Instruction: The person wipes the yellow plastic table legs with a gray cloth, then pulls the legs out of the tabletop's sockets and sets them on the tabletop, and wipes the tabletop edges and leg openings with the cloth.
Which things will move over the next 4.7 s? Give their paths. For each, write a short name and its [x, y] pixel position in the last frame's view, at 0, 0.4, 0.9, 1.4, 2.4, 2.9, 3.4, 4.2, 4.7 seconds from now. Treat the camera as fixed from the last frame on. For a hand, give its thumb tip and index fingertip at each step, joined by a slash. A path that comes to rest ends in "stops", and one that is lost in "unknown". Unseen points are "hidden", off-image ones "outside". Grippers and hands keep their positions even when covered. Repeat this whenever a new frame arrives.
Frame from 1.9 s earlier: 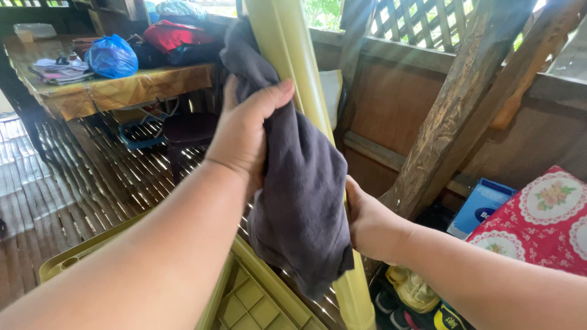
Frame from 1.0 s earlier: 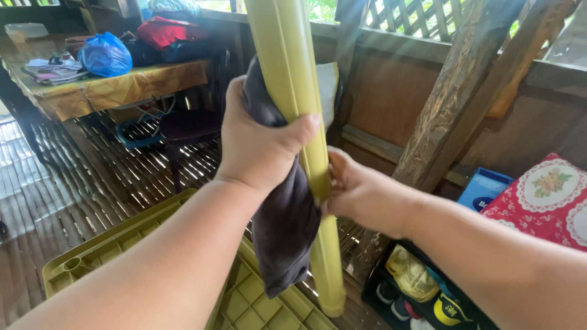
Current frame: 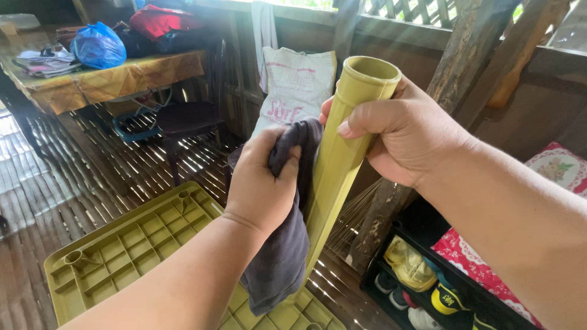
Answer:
yellow plastic table leg: [330, 188] [342, 193] [351, 222] [348, 216] [353, 193] [354, 176] [349, 204] [341, 214] [343, 216]
dark gray cloth: [280, 234] [293, 211] [287, 238] [309, 234] [313, 252] [319, 250] [311, 245] [305, 253] [304, 256]
left hand: [298, 150]/[291, 127] [323, 127]/[325, 58] [340, 168]/[354, 143] [342, 161]/[346, 141] [345, 189]/[335, 139] [374, 199]/[340, 136] [369, 187]/[343, 142] [368, 196]/[339, 153] [367, 195]/[339, 156]
right hand: [351, 127]/[340, 88] [343, 151]/[336, 101] [342, 189]/[332, 142] [347, 194]/[326, 142] [354, 167]/[346, 121] [347, 154]/[348, 111] [336, 143]/[340, 117] [344, 156]/[345, 116] [332, 141]/[350, 110]

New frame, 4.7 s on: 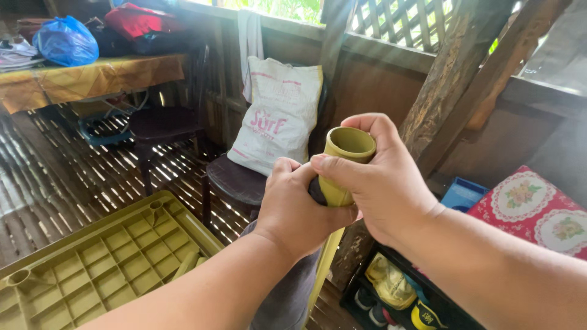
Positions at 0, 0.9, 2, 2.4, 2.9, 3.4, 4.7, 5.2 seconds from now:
yellow plastic table leg: [333, 238] [328, 200] [323, 201] [327, 203] [332, 227] [328, 213] [345, 188] [341, 171]
dark gray cloth: [292, 280] [288, 272] [281, 271] [276, 275] [284, 273] [280, 276] [318, 265] [321, 275]
left hand: [357, 216]/[329, 174] [351, 220]/[324, 187] [345, 214]/[317, 175] [346, 221]/[324, 184] [355, 225]/[336, 181] [347, 229]/[327, 183] [354, 232]/[309, 163] [363, 208]/[324, 152]
right hand: [324, 162]/[342, 129] [329, 173]/[322, 129] [307, 166]/[314, 133] [310, 169]/[315, 135] [328, 169]/[328, 137] [320, 184]/[320, 145] [344, 162]/[345, 120] [345, 185]/[330, 133]

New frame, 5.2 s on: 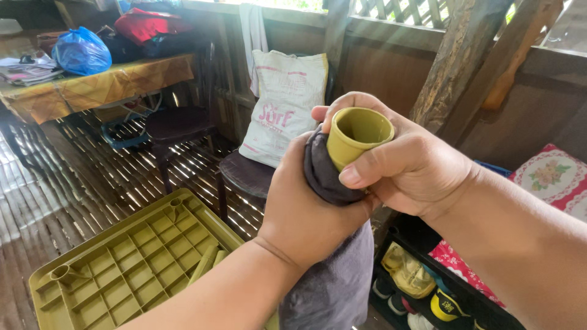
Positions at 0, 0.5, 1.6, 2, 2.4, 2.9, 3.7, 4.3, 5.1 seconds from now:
yellow plastic table leg: [350, 160] [345, 154] [339, 245] [340, 243] [357, 208] [350, 180] [321, 150] [277, 141] [261, 126]
dark gray cloth: [335, 266] [331, 265] [278, 271] [290, 264] [306, 241] [312, 269] [284, 254] [268, 220] [254, 202]
left hand: [376, 197]/[334, 143] [356, 193]/[317, 131] [327, 199]/[342, 177] [333, 194]/[342, 173] [305, 165]/[302, 131] [337, 210]/[317, 150] [236, 177]/[246, 179] [202, 131]/[216, 136] [274, 125]/[190, 82]
right hand: [355, 174]/[338, 123] [320, 161]/[307, 142] [328, 224]/[311, 175] [331, 228]/[314, 189] [350, 182]/[349, 150] [362, 145]/[366, 110] [373, 122]/[365, 71] [471, 157]/[383, 90] [309, 243]/[307, 196]

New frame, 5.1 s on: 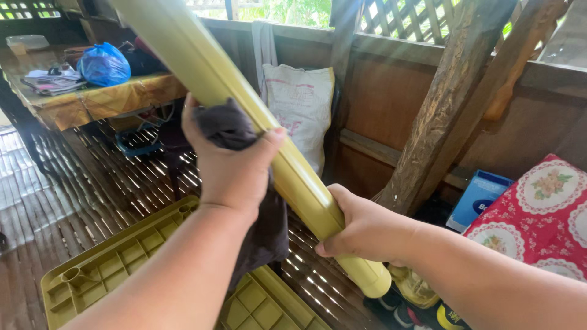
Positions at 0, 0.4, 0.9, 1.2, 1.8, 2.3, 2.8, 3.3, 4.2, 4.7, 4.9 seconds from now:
yellow plastic table leg: [266, 138] [285, 139] [304, 141] [316, 145] [331, 154] [336, 159] [354, 151] [363, 153] [380, 161] [380, 163] [378, 151]
dark gray cloth: [259, 211] [285, 231] [288, 233] [289, 247] [292, 251] [300, 233] [302, 230] [306, 246] [330, 242] [344, 243] [346, 233]
left hand: [278, 136]/[199, 96] [310, 143]/[235, 102] [325, 159]/[260, 107] [336, 177]/[281, 113] [348, 178]/[300, 110] [290, 144]/[282, 117] [311, 143]/[326, 136] [338, 219]/[311, 152] [374, 226]/[369, 157] [387, 218]/[371, 161] [383, 205]/[352, 150]
right hand: [312, 252]/[311, 204] [316, 249]/[318, 194] [312, 245]/[321, 200] [312, 235]/[309, 177] [317, 221]/[320, 150] [329, 226]/[320, 149] [334, 216]/[333, 156] [354, 182]/[336, 155] [399, 173]/[344, 169] [405, 155]/[353, 147] [408, 119]/[369, 104]

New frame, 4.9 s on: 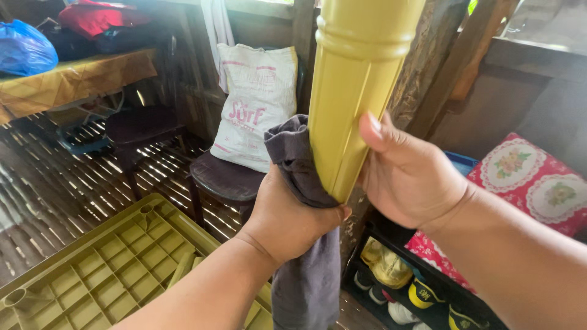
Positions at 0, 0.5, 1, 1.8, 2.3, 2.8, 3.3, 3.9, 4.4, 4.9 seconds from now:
yellow plastic table leg: [339, 151] [338, 109] [309, 88] [290, 113] [294, 99] [305, 99] [311, 101] [310, 104] [311, 107] [316, 110]
dark gray cloth: [310, 243] [298, 210] [246, 217] [248, 212] [290, 155] [285, 162] [291, 162] [288, 175] [289, 179] [288, 172]
left hand: [349, 208]/[313, 148] [330, 179]/[295, 129] [231, 153]/[200, 146] [238, 147]/[208, 140] [281, 69]/[251, 60] [298, 60]/[269, 44] [302, 62]/[279, 51] [263, 86]/[283, 94] [263, 80]/[290, 85] [268, 63]/[291, 64]
right hand: [369, 117]/[326, 97] [345, 62]/[335, 16] [307, 43]/outside [278, 87]/[305, 38] [283, 120]/[286, 59] [282, 120]/[304, 48] [299, 114]/[305, 45] [299, 116]/[311, 44] [283, 119]/[312, 51] [289, 121]/[317, 54]

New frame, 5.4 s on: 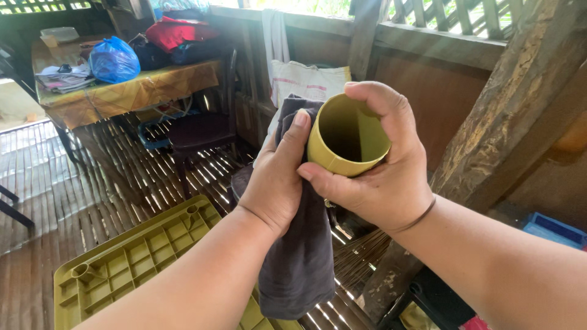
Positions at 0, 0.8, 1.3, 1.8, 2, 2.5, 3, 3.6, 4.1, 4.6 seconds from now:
yellow plastic table leg: [341, 163] [367, 180] [369, 249] [400, 326] outside outside outside outside outside outside
dark gray cloth: [298, 225] [334, 259] [328, 302] outside outside outside outside outside outside outside
left hand: [299, 113]/[315, 106] [317, 142]/[341, 140] [325, 169]/[358, 167] [371, 201]/[402, 214] [387, 214]/[416, 229] [456, 289]/[477, 293] outside outside outside outside
right hand: [307, 175]/[354, 99] [334, 192]/[365, 118] [339, 244]/[363, 168] [363, 309]/[401, 224] outside/[410, 245] outside/[472, 315] outside outside outside outside

